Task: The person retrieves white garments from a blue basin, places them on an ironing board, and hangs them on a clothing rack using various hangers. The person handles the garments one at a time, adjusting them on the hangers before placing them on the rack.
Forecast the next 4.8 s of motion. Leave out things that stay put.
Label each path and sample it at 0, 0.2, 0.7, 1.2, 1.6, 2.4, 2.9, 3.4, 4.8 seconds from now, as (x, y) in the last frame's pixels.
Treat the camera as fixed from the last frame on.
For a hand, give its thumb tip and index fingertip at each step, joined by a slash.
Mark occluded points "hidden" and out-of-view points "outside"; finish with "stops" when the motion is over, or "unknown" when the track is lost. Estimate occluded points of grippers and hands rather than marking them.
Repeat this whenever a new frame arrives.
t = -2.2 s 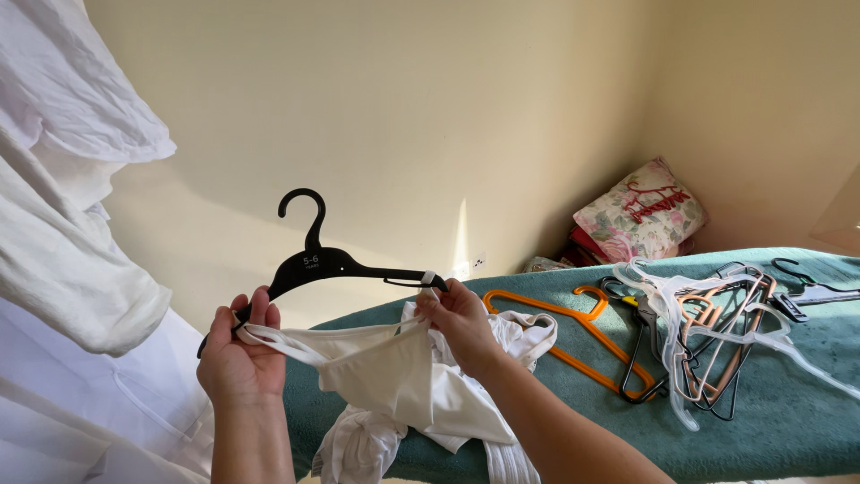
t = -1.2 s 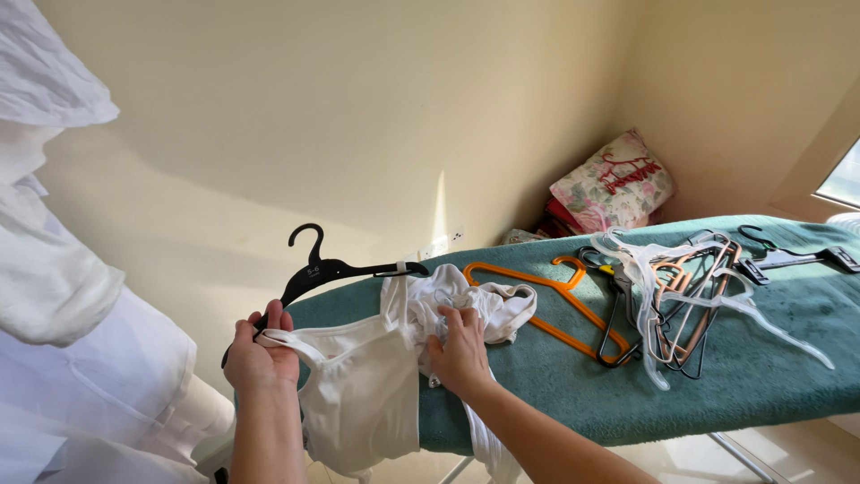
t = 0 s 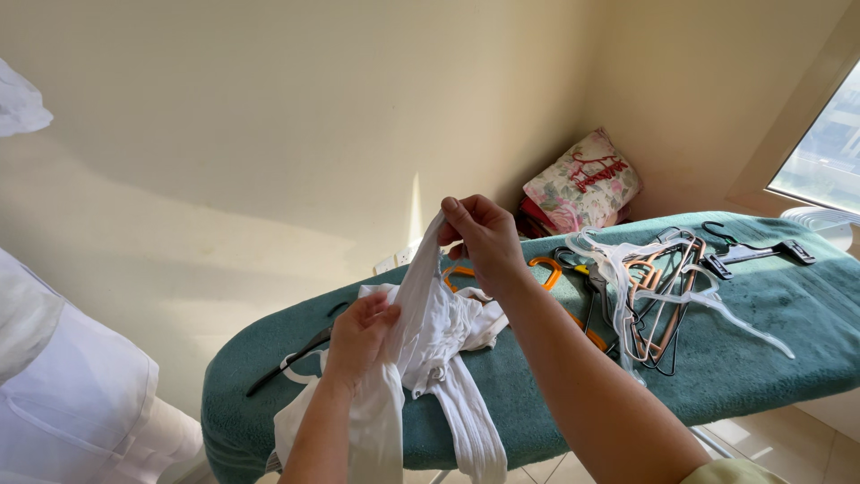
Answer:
white camisole with grey trim: (414, 307) (432, 296) (450, 298) (445, 342) (454, 320) (559, 263) (520, 338) (501, 369) (324, 409)
left hand: (394, 308)/(386, 297) (399, 295)/(400, 294) (402, 351)/(378, 327) (395, 370)/(396, 348) (367, 375)/(370, 348) (397, 348)/(387, 320) (455, 316)/(474, 312) (411, 299)/(406, 290) (157, 366)/(166, 359)
right hand: (451, 202)/(447, 218) (474, 174)/(464, 187) (514, 172)/(509, 186) (448, 341)/(443, 328) (480, 264)/(470, 259) (542, 165)/(525, 167) (483, 245)/(460, 226) (434, 264)/(402, 248) (344, 357)/(347, 359)

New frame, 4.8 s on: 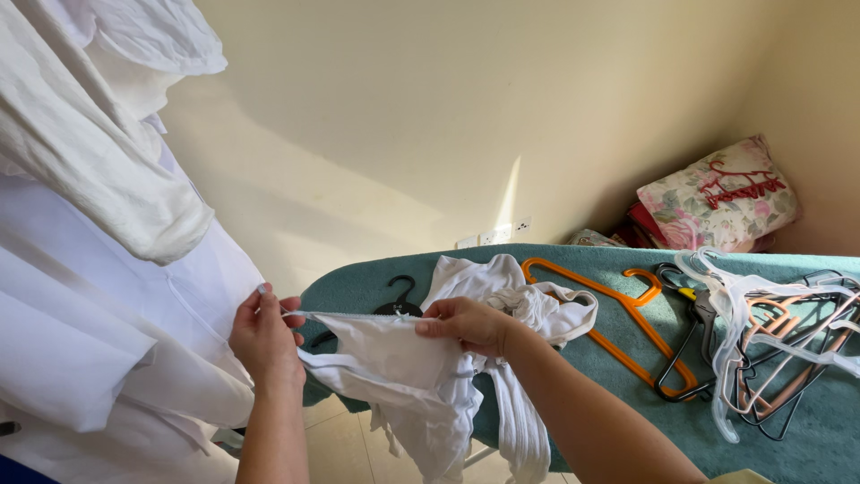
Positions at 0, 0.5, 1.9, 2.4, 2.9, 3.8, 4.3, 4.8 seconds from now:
black plastic hanger with size label: (398, 308) (401, 308) (359, 263) (359, 265) (358, 281) (365, 259) (346, 250) (304, 263)
cream camisole: (384, 422) (408, 330) (379, 409) (370, 408) (367, 414) (385, 404) (357, 368) (362, 363)
white camisole with grey trim: (410, 376) (428, 393) (404, 359) (401, 359) (399, 368) (296, 383) (302, 424) (314, 426)
left hand: (268, 291)/(275, 287) (323, 342)/(328, 345) (309, 283)/(312, 292) (282, 300)/(254, 290) (305, 316)/(309, 300) (302, 298)/(308, 275) (285, 297)/(289, 274) (246, 314)/(248, 288)
right hand: (419, 328)/(420, 330) (441, 328)/(448, 318) (402, 292)/(406, 280) (404, 289)/(406, 276) (414, 292)/(409, 278) (340, 381)/(332, 371) (274, 378)/(283, 369) (296, 380)/(303, 365)

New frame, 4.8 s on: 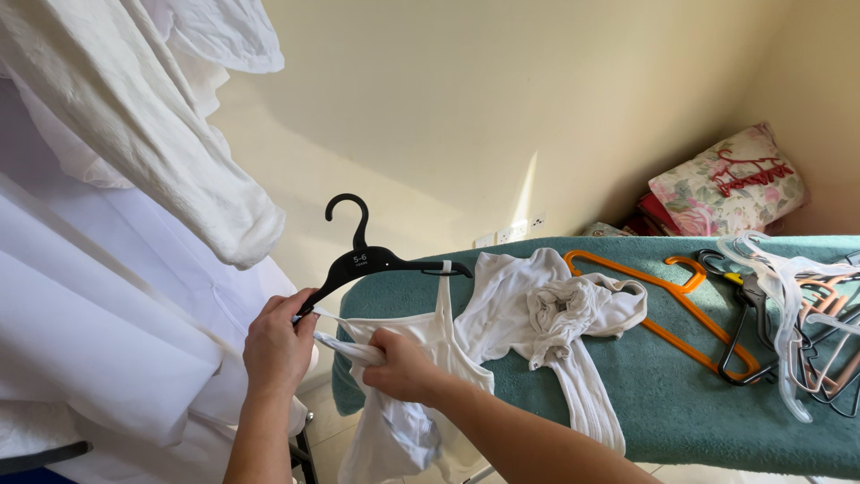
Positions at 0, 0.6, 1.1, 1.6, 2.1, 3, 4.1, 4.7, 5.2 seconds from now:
black plastic hanger with size label: (363, 261) (369, 249) (350, 220) (389, 246) (402, 249) (431, 218) (416, 264) (389, 229) (418, 214)
cream camisole: (441, 356) (412, 333) (410, 335) (385, 385) (416, 366) (443, 355) (419, 398) (420, 390) (414, 368)
white camisole with grey trim: (392, 423) (402, 400) (400, 397) (446, 379) (390, 431) (365, 395) (491, 374) (502, 363) (502, 373)
left hand: (313, 315)/(313, 288) (313, 295)/(315, 270) (294, 271)/(294, 246) (336, 292)/(338, 273) (353, 293)/(353, 274) (371, 264)/(374, 242) (376, 312)/(373, 294) (342, 275)/(340, 255) (362, 256)/(364, 239)
right hand: (367, 379)/(369, 364) (390, 368)/(386, 357) (396, 395)/(394, 379) (437, 318)/(444, 293) (433, 413)/(450, 407) (368, 391)/(377, 386) (512, 338)/(503, 323) (547, 250)/(536, 250) (464, 248)/(493, 204)

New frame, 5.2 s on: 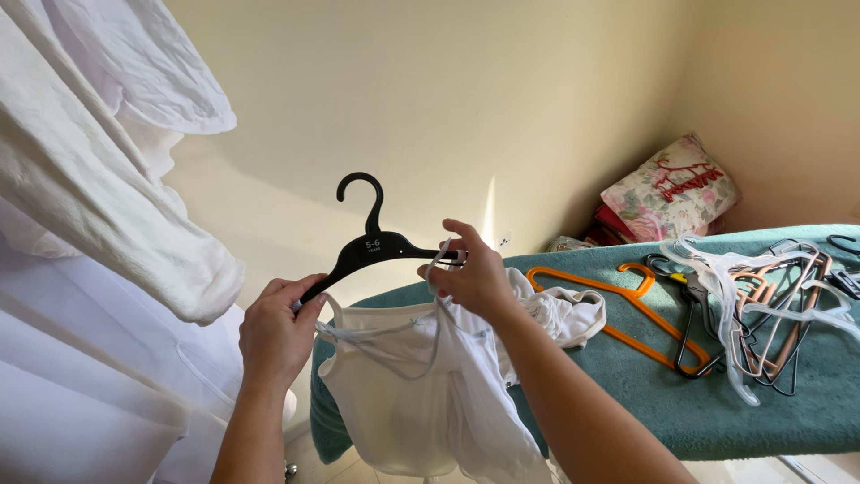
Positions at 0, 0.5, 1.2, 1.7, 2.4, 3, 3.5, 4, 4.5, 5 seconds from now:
black plastic hanger with size label: (375, 247) (378, 239) (372, 240) (381, 245) (387, 255) (296, 198) (269, 113) outside outside outside
cream camisole: (386, 401) (400, 396) (404, 399) (404, 408) (414, 410) (375, 385) (351, 318) (329, 246) (279, 134) (314, 115)
white camisole with grey trim: (473, 393) (478, 384) (474, 394) (472, 399) (480, 393) (449, 358) (416, 291) (418, 220) (386, 123) (428, 89)
left hand: (323, 295)/(324, 278) (331, 291)/(325, 281) (336, 299)/(331, 290) (353, 306)/(348, 297) (364, 324)/(366, 314) (257, 280)/(261, 270) (222, 195)/(210, 176) (153, 84)/(100, 50) (224, 56)/(220, 64) (264, 6)/outside
right hand: (423, 275)/(447, 229) (445, 254)/(462, 239) (447, 251)/(456, 249) (439, 251)/(442, 251) (451, 240)/(452, 253) (409, 185)/(397, 193) (394, 93)/(375, 105) outside outside outside

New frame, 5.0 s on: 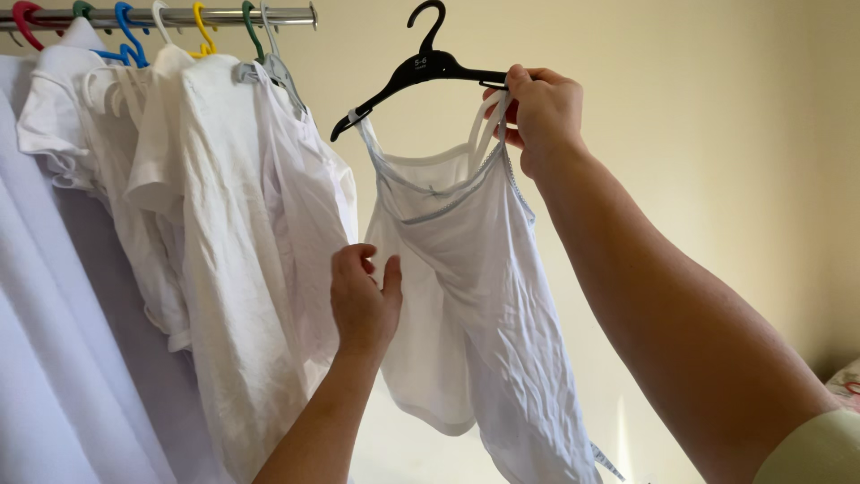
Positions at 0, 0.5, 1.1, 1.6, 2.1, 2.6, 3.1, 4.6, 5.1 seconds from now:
black plastic hanger with size label: (425, 66) (449, 95) (410, 63) (349, 33) (316, 45) (296, 62) hidden hidden hidden
cream camisole: (423, 329) (444, 192) (426, 162) (365, 139) (339, 148) (313, 157) hidden hidden hidden
white camisole with grey trim: (511, 309) (476, 318) (488, 290) (409, 273) (399, 287) (365, 298) (408, 398) hidden hidden
white top on a grey hanger: (306, 222) (306, 222) (306, 222) (300, 226) (261, 230) (256, 215) (325, 291) hidden hidden
left hand: (398, 261)/(373, 253) (424, 264)/(442, 262) (405, 211)/(363, 172) (330, 190)/(265, 138) (264, 188)/(183, 148) (297, 182)/(243, 162) (398, 281)/(339, 253) outside (572, 441)/(608, 467)
right hand: (515, 69)/(497, 85) (530, 94)/(513, 104) (472, 59)/(464, 71) (396, 31)/(395, 36) (355, 34)/(355, 44) (331, 89)/(335, 84) (355, 263)/(346, 279) outside outside

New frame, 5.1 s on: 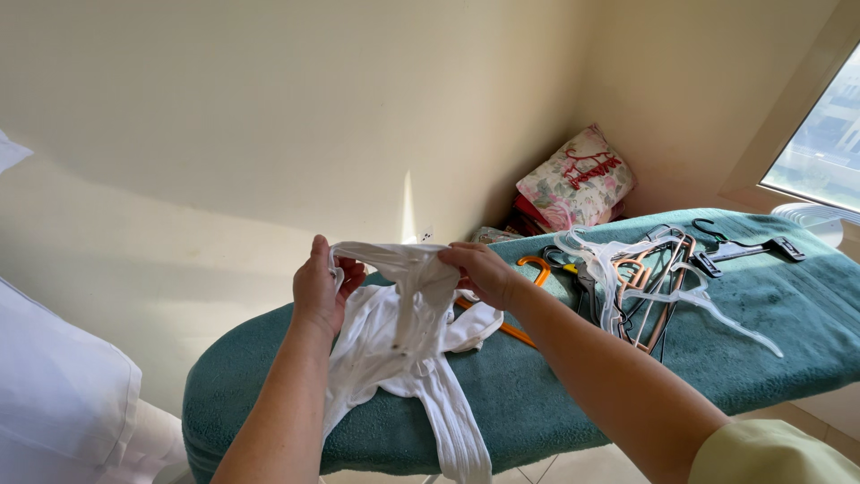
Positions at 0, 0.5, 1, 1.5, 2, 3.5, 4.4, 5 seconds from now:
small white camisole: (421, 289) (389, 347) (382, 361) (437, 337) (517, 335) (751, 418) (723, 413) (708, 364)
translucent white plastic hanger: (696, 296) (696, 296) (696, 296) (696, 296) (696, 296) (696, 296) (701, 302) (788, 192)
left hand: (316, 233)/(349, 249) (333, 273)/(333, 280) (439, 373)/(429, 354) (444, 290)/(443, 296) (542, 288)/(544, 296) (810, 389)/(776, 385) (742, 384)/(732, 374) (675, 345)/(661, 320)
right hand: (441, 251)/(430, 256) (448, 322)/(447, 322) (456, 347)/(444, 328) (471, 296)/(462, 297) (553, 319)/(565, 321) (811, 307)/(789, 315) (754, 357)/(753, 354) (812, 272)/(791, 255)

